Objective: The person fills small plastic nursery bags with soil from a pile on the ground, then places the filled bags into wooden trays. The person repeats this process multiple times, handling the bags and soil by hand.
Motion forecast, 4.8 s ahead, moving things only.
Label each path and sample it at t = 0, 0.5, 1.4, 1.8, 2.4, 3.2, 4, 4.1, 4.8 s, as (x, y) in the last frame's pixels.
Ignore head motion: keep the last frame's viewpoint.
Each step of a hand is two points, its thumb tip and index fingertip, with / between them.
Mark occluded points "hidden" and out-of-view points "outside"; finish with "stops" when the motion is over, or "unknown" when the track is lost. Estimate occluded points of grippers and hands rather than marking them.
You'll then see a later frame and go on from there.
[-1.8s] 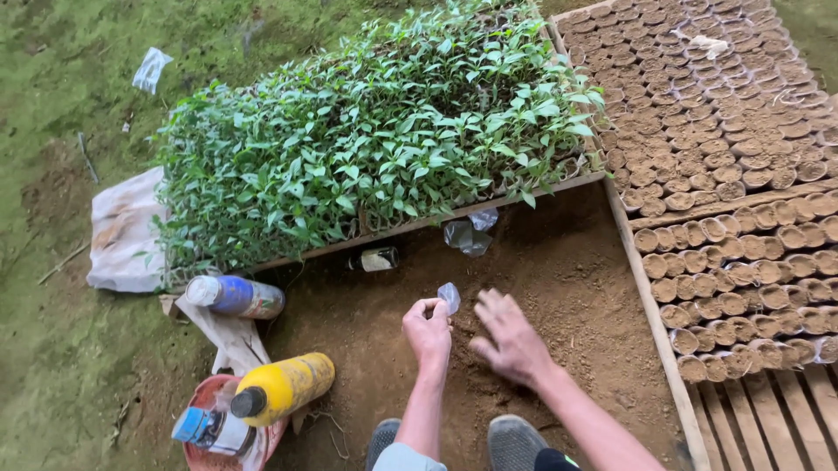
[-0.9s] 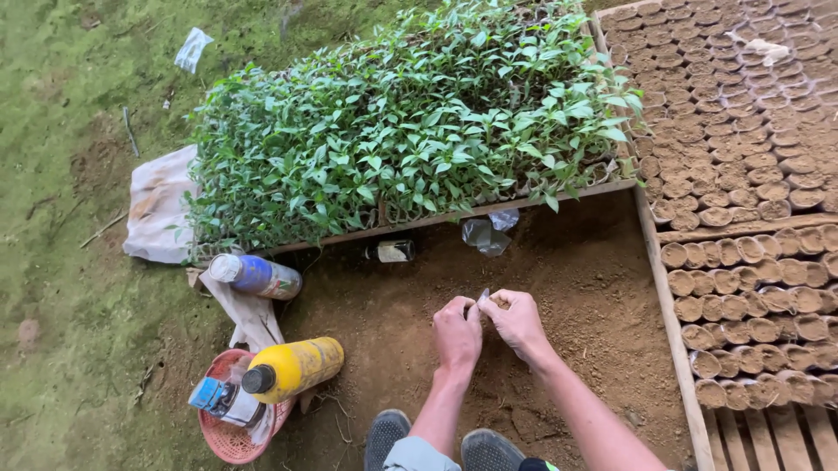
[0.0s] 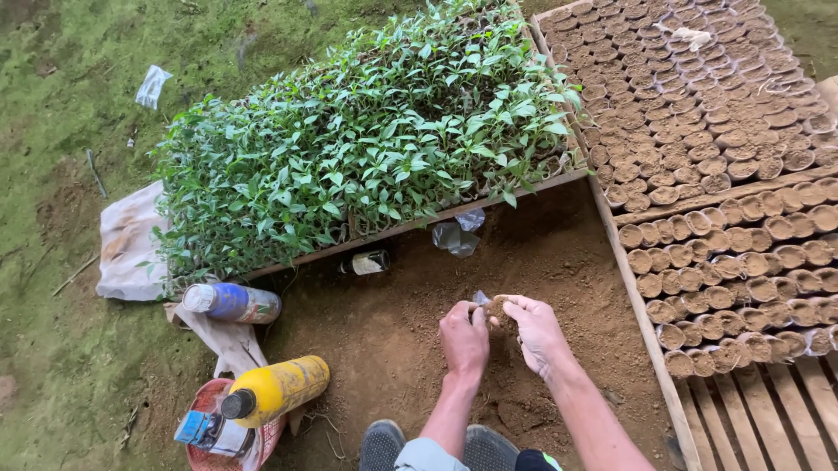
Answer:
small clear plastic nursery bag: (482, 302) (481, 305) (484, 322) (475, 317) (474, 319) (463, 313) (461, 313) (460, 312) (462, 303)
left hand: (489, 313)/(494, 313) (484, 312)/(489, 315) (471, 317)/(476, 314) (468, 316)/(467, 312) (468, 318)/(468, 310) (455, 312)/(451, 311) (447, 304)/(460, 288) stops
right hand: (504, 301)/(496, 292) (502, 309)/(493, 295) (482, 315)/(485, 321) (484, 308)/(489, 319) (481, 315)/(478, 319) (476, 317)/(472, 316) (487, 355)/(487, 319) (491, 362)/(490, 327) (498, 331)/(496, 335)

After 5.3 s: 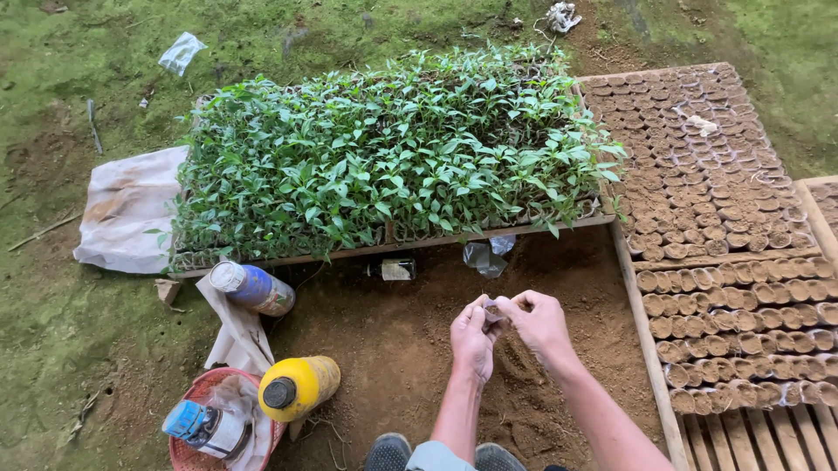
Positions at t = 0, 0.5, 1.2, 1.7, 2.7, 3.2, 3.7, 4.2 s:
right hand: (497, 306)/(503, 313) (514, 311)/(503, 297) (505, 322)/(502, 311) (513, 324)/(494, 307) (497, 337)/(501, 307) (534, 402)/(535, 374) (538, 339)/(532, 334) (519, 302)/(507, 292)

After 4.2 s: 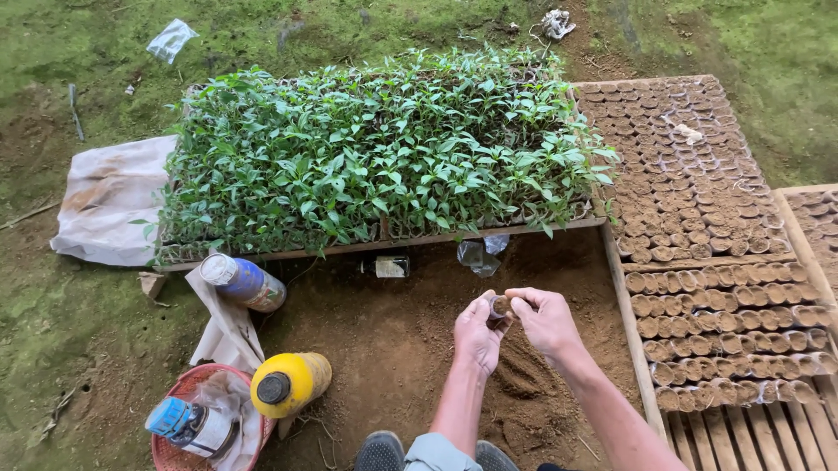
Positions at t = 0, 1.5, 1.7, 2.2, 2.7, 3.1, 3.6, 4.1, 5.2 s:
small clear plastic nursery bag: (499, 307) (516, 318) (521, 319) (530, 324) (646, 380) outside outside outside outside
left hand: (480, 300)/(487, 291) (497, 307)/(506, 299) (503, 305)/(512, 300) (509, 309)/(516, 301) (616, 356)/(623, 348) (742, 405)/(740, 389) (739, 375)/(738, 366) (736, 372)/(729, 364) (614, 344)/(616, 340)
right hand: (516, 302)/(504, 291) (550, 338)/(543, 327) (532, 314)/(528, 304) (539, 319)/(548, 309) (640, 378)/(639, 364) outside (834, 368)/(826, 361) outside (791, 338)/(795, 332)

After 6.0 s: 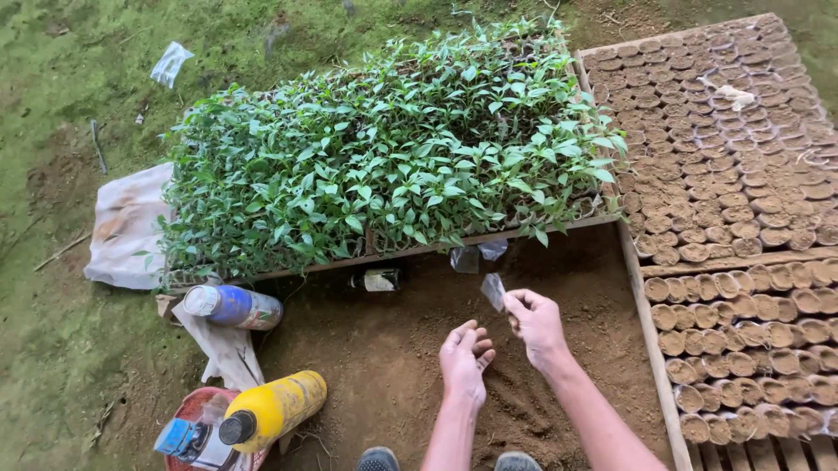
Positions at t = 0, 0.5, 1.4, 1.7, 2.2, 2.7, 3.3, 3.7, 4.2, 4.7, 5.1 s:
small clear plastic nursery bag: (494, 290) (506, 318) (505, 325) (448, 315) (455, 319) (479, 321) (494, 328) (496, 334) (502, 330) stops
left hand: (471, 331)/(474, 321) (506, 332)/(511, 336) (501, 340)/(504, 341) (445, 329)/(449, 327) (445, 334)/(449, 332) (473, 335)/(475, 333) (495, 343)/(500, 342) (499, 344)/(503, 344) (508, 345)/(511, 344) (507, 342)/(512, 341) (500, 343)/(509, 346)
right hand: (506, 300)/(501, 302) (531, 327)/(522, 334) (535, 331)/(521, 336) (506, 356)/(535, 326) (474, 403)/(479, 368) (506, 336)/(508, 352) (506, 341)/(504, 341) (524, 339)/(519, 334) (524, 343)/(514, 333) (522, 349)/(503, 329) (529, 360)/(517, 339)

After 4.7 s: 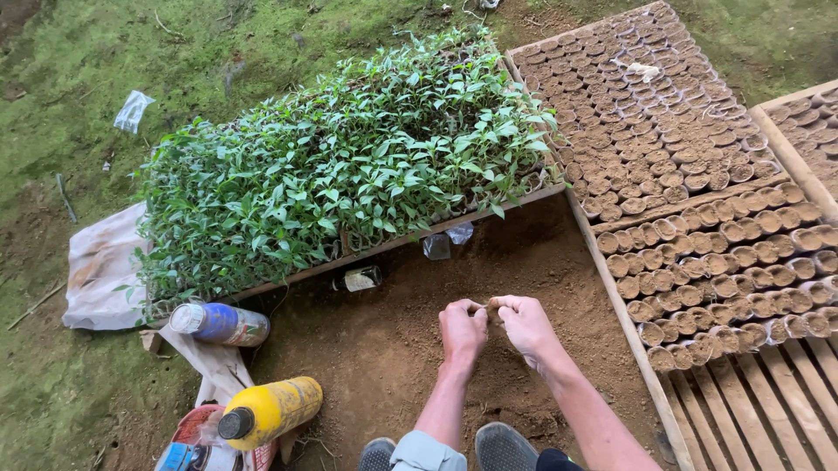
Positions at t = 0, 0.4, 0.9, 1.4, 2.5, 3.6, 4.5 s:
small clear plastic nursery bag: (487, 313) (486, 317) (480, 323) (482, 309) (451, 294) (427, 310) (414, 307)
flat wooden scraper block: hidden hidden hidden hidden (539, 430) (462, 359) (505, 308)
left hand: (487, 315)/(491, 314) (481, 316)/(488, 317) (474, 315)/(478, 318) (475, 305)/(478, 302) (437, 295)/(447, 284) (418, 308)/(425, 297) (405, 302)/(409, 297)
right hand: (498, 312)/(479, 298) (508, 325)/(494, 309) (492, 321)/(493, 321) (541, 341)/(538, 342) (549, 443)/(551, 435) (473, 353)/(470, 352) (533, 303)/(533, 300)

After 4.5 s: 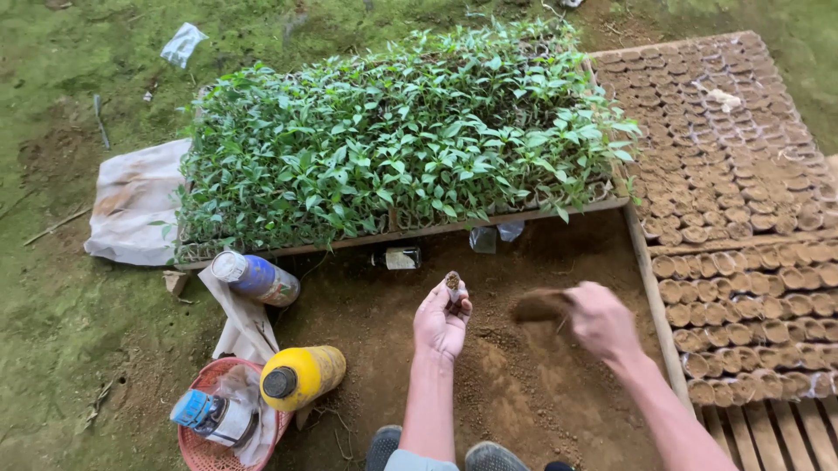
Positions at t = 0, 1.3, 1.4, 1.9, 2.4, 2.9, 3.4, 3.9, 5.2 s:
small clear plastic nursery bag: (453, 289) (441, 280) (444, 278) (493, 284) (495, 283) (515, 283) (514, 285) (511, 293) (510, 295)
flat wooden scraper block: (541, 306) (487, 290) (483, 288) (610, 313) (596, 316) stops
left hand: (445, 283)/(449, 279) (434, 277)/(442, 269) (435, 277)/(444, 270) (477, 279)/(491, 274) (479, 274)/(490, 272) (498, 275)/(504, 276) (500, 279)/(505, 280) (501, 284)/(507, 280) (494, 283)/(502, 273)
right hand: (568, 306)/(569, 303) (470, 314)/(462, 325) (483, 301)/(490, 305) (560, 298)/(566, 285) (539, 317)/(538, 311) (534, 272)/(528, 263) (539, 288)/(516, 276) (533, 288)/(527, 283) (525, 290)/(509, 280)

